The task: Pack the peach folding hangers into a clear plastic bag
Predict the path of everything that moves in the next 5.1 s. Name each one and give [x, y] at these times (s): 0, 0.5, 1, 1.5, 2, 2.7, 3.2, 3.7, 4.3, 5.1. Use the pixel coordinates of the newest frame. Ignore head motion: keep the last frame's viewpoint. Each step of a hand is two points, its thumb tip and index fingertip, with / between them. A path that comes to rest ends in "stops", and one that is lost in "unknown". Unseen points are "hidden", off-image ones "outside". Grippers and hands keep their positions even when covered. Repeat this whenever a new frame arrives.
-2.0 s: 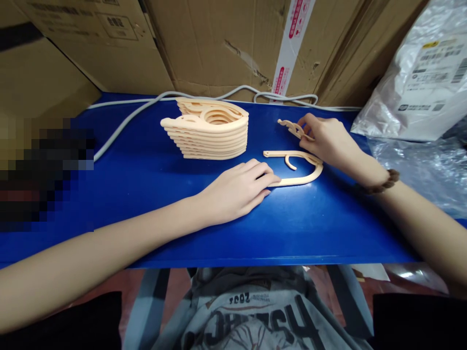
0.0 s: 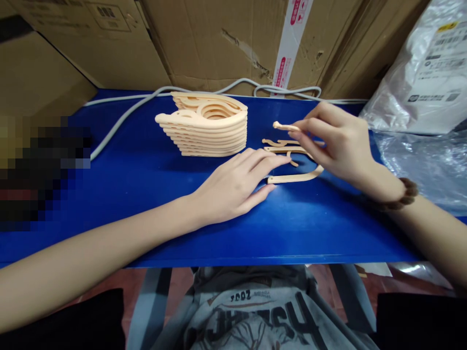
peach folding hanger body: [296, 163] [296, 163] [313, 147] [328, 133] [336, 134] [311, 138] [309, 136] [306, 138] stops
small peach hanger arm piece: [290, 127] [267, 171] [268, 158] [269, 155] [266, 163] [257, 166] [257, 166] [262, 165] [256, 168] [255, 167]
left hand: [272, 182]/[289, 163] [273, 178]/[282, 165] [254, 167]/[270, 164] [255, 163]/[260, 166] [260, 167]/[261, 167] [262, 168]/[253, 170] [260, 167]/[256, 170] [258, 168]/[255, 174] [259, 172]/[250, 171] [261, 169]/[245, 163]
right hand: [294, 131]/[286, 133] [273, 173]/[259, 150] unknown

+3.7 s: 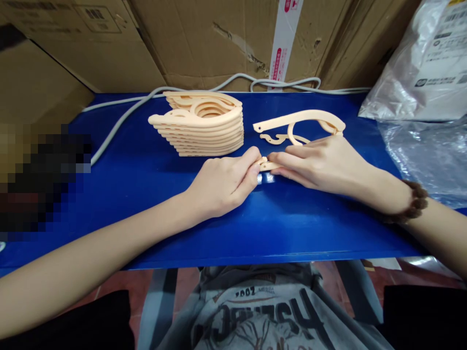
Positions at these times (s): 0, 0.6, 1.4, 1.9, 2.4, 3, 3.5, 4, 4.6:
peach folding hanger body: [305, 132] [304, 133] [302, 134] [294, 147] [291, 149] [294, 146] [294, 144] [296, 146] [299, 150]
small peach hanger arm piece: [260, 162] [255, 166] [254, 165] hidden hidden [253, 176] [254, 177] [258, 175] hidden
left hand: [256, 165]/[254, 172] [258, 170]/[249, 168] [260, 167]/[244, 160] [260, 171]/[243, 169] [262, 173]/[244, 172] [261, 183]/[248, 173] [261, 183]/[248, 177] [264, 175]/[252, 175] [258, 170]/[249, 171]
right hand: [274, 169]/[273, 159] [276, 168]/[283, 162] [276, 166]/[280, 164] [273, 174]/[285, 179] [274, 177]/[289, 181] [274, 172]/[284, 174] [275, 172]/[283, 173] unknown

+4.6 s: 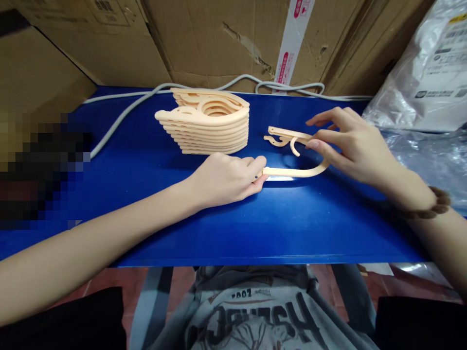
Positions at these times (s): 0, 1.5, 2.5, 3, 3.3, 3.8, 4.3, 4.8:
peach folding hanger body: [303, 154] [302, 162] [305, 166] [305, 166] [305, 166] [301, 166] [286, 188] [264, 190]
small peach hanger arm piece: hidden [242, 150] [289, 189] [288, 192] [288, 192] [285, 186] [272, 176] [273, 174]
left hand: [261, 172]/[252, 172] [270, 180]/[273, 184] [270, 186]/[281, 185] [270, 184]/[277, 188] [277, 205]/[277, 189] [270, 185]/[272, 181] [265, 174]/[271, 171] [266, 179]/[267, 175]
right hand: [309, 144]/[305, 148] [307, 151]/[296, 149] [306, 151]/[296, 151] [306, 152]/[297, 151] [305, 151]/[299, 152] [305, 158]/[296, 158] [289, 187]/[289, 188] [281, 200]/[270, 202]

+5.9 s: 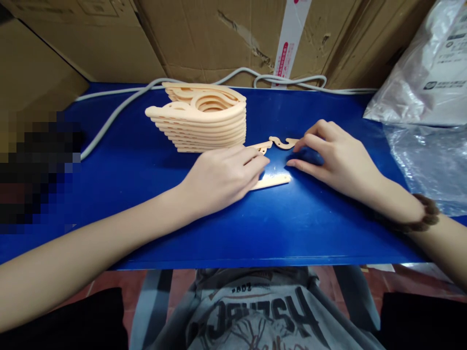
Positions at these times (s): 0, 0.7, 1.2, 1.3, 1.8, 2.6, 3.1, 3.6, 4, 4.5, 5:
small peach hanger arm piece: [290, 143] [303, 158] [298, 157] [306, 158] [298, 162] [302, 165] [300, 169] [306, 173] [306, 175] stops
left hand: [261, 168]/[262, 163] [271, 182]/[266, 179] [271, 177]/[264, 177] [271, 177]/[265, 176] [271, 177]/[265, 178] [273, 179]/[275, 173] [272, 180]/[273, 173] [273, 181]/[270, 178] [273, 182]/[270, 179] [273, 184]/[270, 181] [272, 183]/[274, 182]
right hand: [288, 161]/[290, 150] [296, 157]/[297, 162] [295, 159]/[297, 163] [296, 160]/[298, 164] [299, 164]/[302, 173] [288, 174]/[290, 180] [293, 174]/[287, 168] [291, 175]/[281, 170] [291, 177]/[282, 168] [292, 180]/[286, 171] [290, 183]/[292, 176]

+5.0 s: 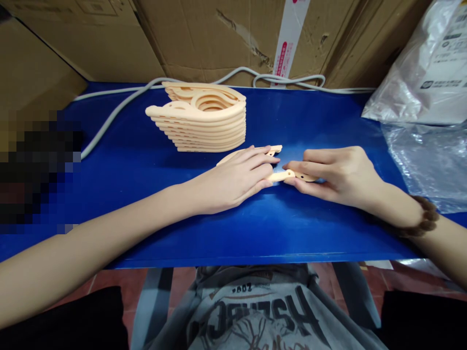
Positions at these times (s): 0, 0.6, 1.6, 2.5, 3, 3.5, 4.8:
peach folding hanger body: [264, 171] [264, 172] [272, 187] [266, 180] [266, 179] [272, 175] [277, 176]
small peach hanger arm piece: [306, 177] [307, 182] [297, 194] [278, 182] [277, 180] [282, 173] [280, 165]
left hand: [272, 182]/[274, 181] [273, 187]/[272, 186] [271, 175]/[281, 164] [271, 181]/[276, 170] [270, 182]/[275, 171] [247, 164]/[278, 165] [275, 201]/[276, 156]
right hand: [290, 181]/[291, 174] [291, 186]/[292, 183] [299, 234]/[287, 192] [286, 190]/[274, 187] [287, 187]/[278, 187] [298, 164]/[287, 162] [284, 201]/[268, 149]

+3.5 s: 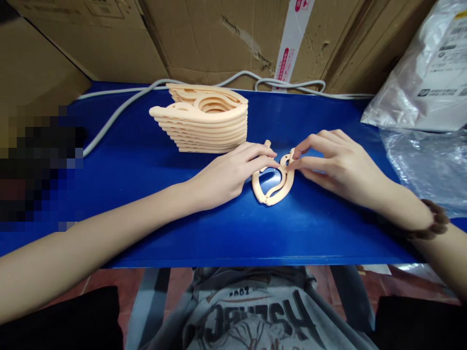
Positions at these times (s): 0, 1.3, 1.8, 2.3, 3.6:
peach folding hanger body: [271, 177] [276, 178] [284, 171] [202, 58] [202, 95]
small peach hanger arm piece: [282, 175] [280, 167] [288, 158] hidden hidden
left hand: [248, 166]/[278, 168] [274, 203]/[276, 159] [270, 187]/[284, 148] [211, 92]/outside [197, 123]/[197, 61]
right hand: [297, 167]/[287, 165] [284, 203]/[269, 152] [289, 192]/[278, 144] [294, 182]/[294, 115] [284, 183]/[274, 148]

